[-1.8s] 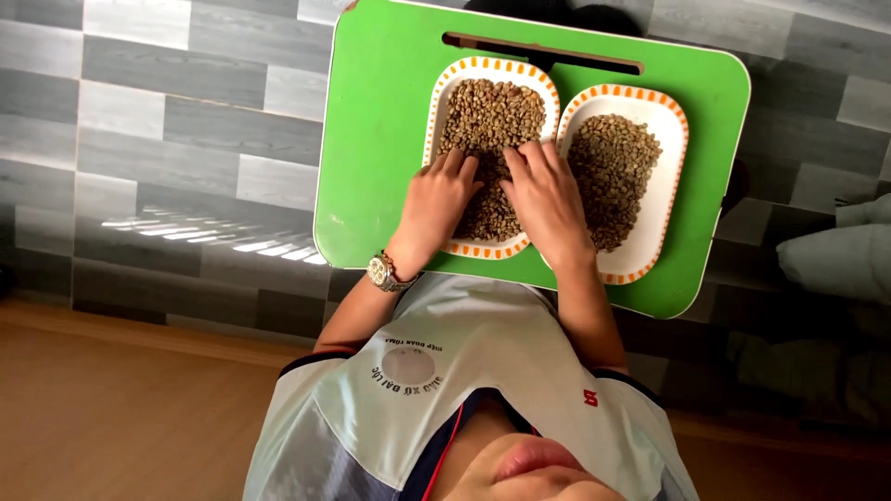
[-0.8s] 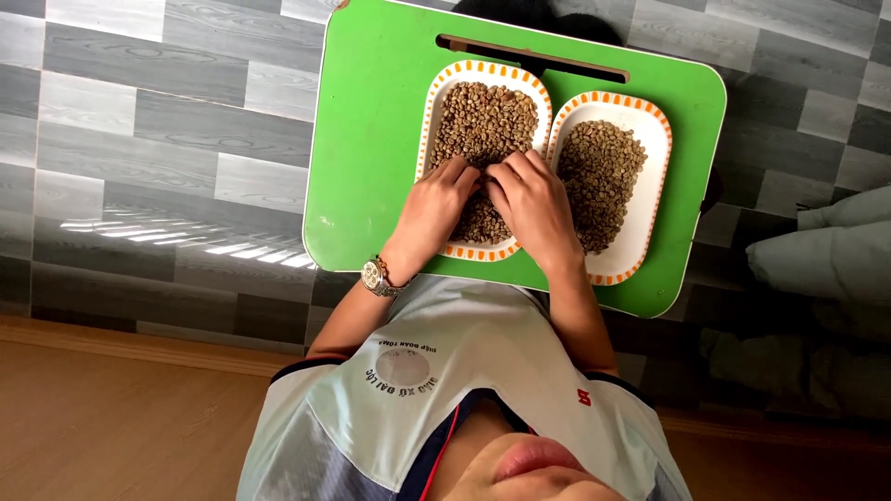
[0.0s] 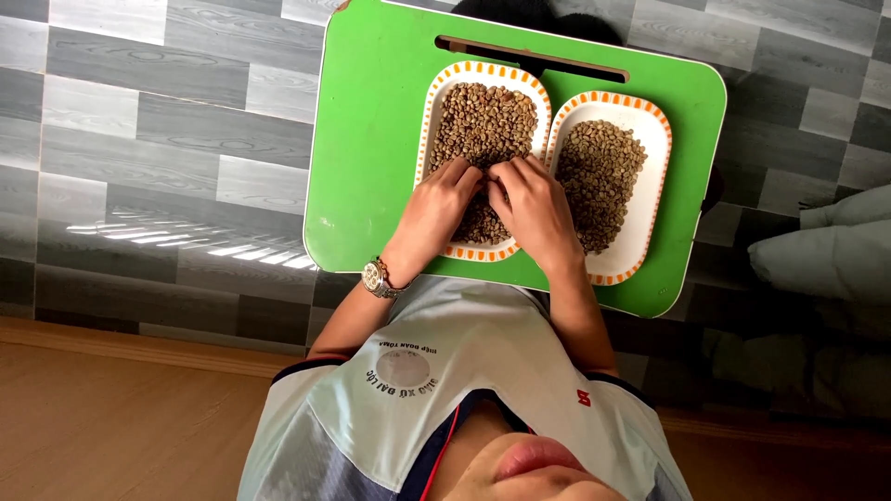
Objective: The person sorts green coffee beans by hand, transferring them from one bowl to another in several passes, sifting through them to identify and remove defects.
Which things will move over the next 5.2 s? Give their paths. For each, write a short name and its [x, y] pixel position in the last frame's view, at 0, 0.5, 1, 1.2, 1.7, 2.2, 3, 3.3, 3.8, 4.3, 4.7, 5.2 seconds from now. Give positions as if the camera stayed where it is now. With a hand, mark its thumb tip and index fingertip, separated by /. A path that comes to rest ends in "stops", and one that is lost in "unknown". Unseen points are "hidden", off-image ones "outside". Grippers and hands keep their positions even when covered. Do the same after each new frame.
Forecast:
green coffee bean: hidden hidden hidden hidden hidden hidden [553, 201] [589, 201] [604, 196] [575, 198] hidden hidden
left hand: [476, 182]/[472, 183] [478, 184]/[471, 184] [479, 184]/[473, 184] [479, 183]/[473, 184] [486, 186]/[480, 185] [511, 197]/[498, 199] [552, 206]/[540, 209] [576, 205]/[571, 210] [514, 169]/[499, 159] [459, 173]/[453, 163] [467, 187]/[467, 183] [465, 184]/[467, 173]
right hand: [494, 182]/[492, 176] [494, 181]/[493, 178] [493, 183]/[493, 178] [492, 183]/[494, 178] [567, 185]/[571, 181] [511, 197]/[516, 196] [578, 200]/[586, 196] [602, 198]/[611, 194] [599, 199]/[608, 196] [571, 198]/[581, 194] [502, 194]/[507, 178] [498, 174]/[501, 166]

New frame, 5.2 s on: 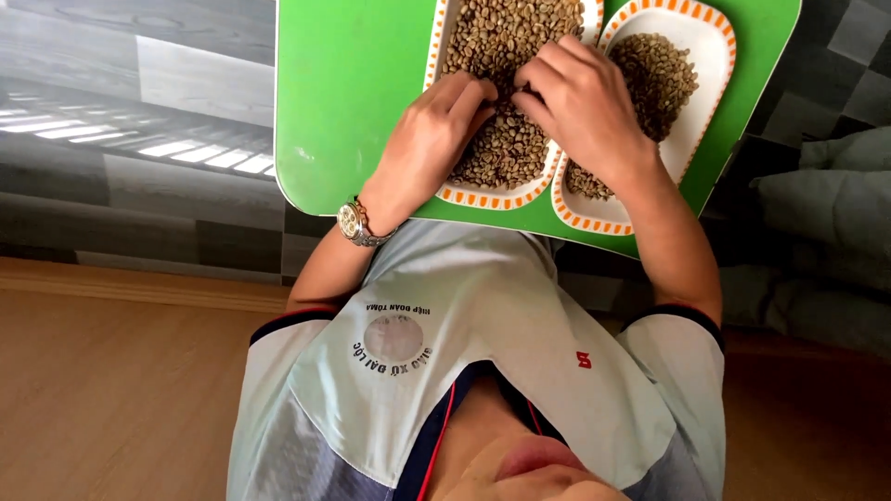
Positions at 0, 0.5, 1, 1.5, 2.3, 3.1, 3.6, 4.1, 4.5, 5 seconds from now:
left hand: [482, 113]/[487, 96] [486, 106]/[484, 92] [489, 104]/[488, 84] [481, 98]/[485, 78] [570, 138]/[568, 136] [474, 16]/outside [477, 8]/[475, 2] [508, 53]/[523, 39] [565, 117]/[583, 85] [568, 125]/[575, 107]
right hand: [521, 93]/[526, 82] [522, 63]/[519, 52] [524, 48]/[516, 43] [523, 57]/[528, 57] [628, 130]/[638, 120] [625, 77]/[641, 77] [594, 62]/[607, 69] [587, 79]/[598, 81] [584, 104]/[589, 90] [596, 116]/[603, 105]

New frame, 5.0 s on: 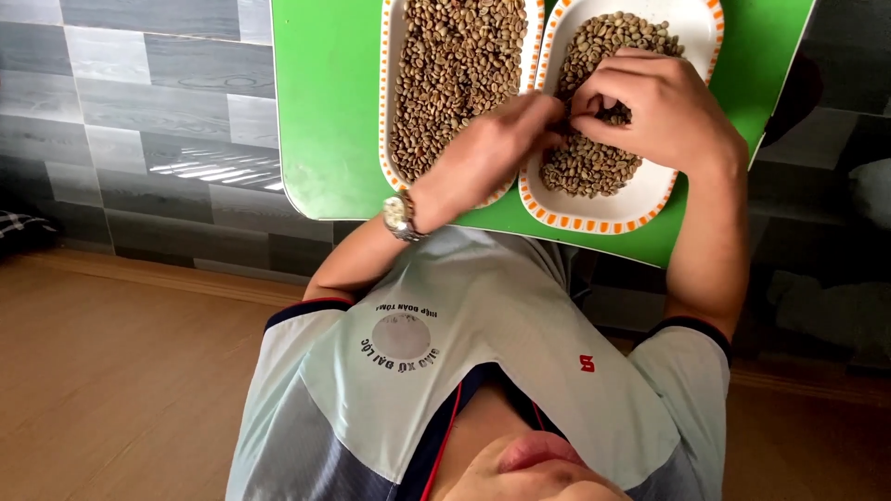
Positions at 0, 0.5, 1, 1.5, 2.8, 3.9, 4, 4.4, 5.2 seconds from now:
left hand: [548, 130]/[551, 113] [462, 56]/[465, 42] [423, 96]/[419, 88] [415, 105]/[409, 98] [438, 99]/[433, 79] [429, 92]/[425, 87] [427, 95]/[422, 88] [425, 96]/[422, 89] [556, 144]/[545, 140]
right hand: [582, 119]/[585, 109] [520, 64]/[518, 58] [505, 37]/[492, 34] [498, 43]/[494, 40] [568, 98]/[568, 83] [465, 95]/[467, 84] [464, 96]/[466, 84] [465, 93]/[466, 85] [609, 111]/[612, 104]

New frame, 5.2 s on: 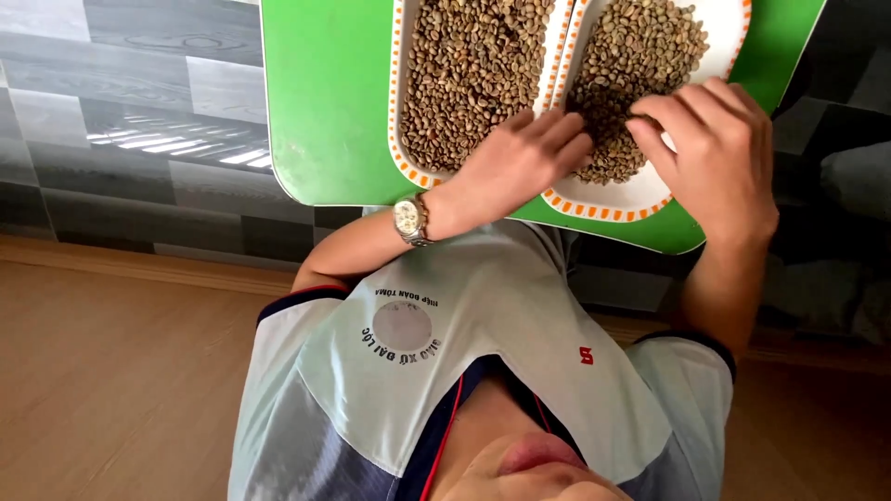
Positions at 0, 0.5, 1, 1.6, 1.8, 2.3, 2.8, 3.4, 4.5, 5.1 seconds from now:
green coffee bean: hidden hidden hidden hidden hidden hidden [549, 153] hidden [535, 120] [529, 119]
left hand: [576, 147]/[565, 143] [452, 94]/[444, 75] [450, 91]/[444, 75] [433, 94]/[428, 89] [426, 99]/[420, 92] [460, 113]/[457, 108] [537, 142]/[531, 151] [437, 69]/[435, 43] [431, 41]/[425, 31] [430, 39]/[425, 31]
right hand: [635, 116]/[640, 109] [539, 73]/[544, 73] [536, 69]/[540, 80] [513, 76]/[506, 80] [495, 87]/[476, 78] [583, 109]/[585, 104] [552, 153]/[557, 153] [585, 126]/[590, 113] [543, 131]/[531, 109] [537, 131]/[526, 109]

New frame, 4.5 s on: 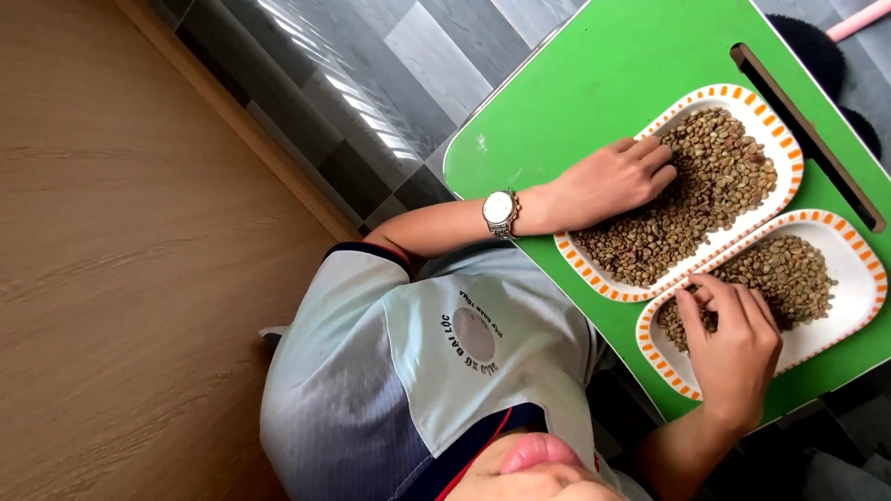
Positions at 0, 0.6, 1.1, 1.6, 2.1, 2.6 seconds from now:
left hand: [646, 179]/[649, 170] [647, 178]/[648, 171] [634, 200]/[644, 188] [606, 260]/[623, 245] [622, 251]/[625, 254] [625, 251]/[629, 256]
right hand: [684, 297]/[692, 278] [680, 294]/[687, 276] [669, 292]/[677, 274] [640, 282]/[647, 272] [620, 264]/[632, 268] [626, 262]/[632, 269]

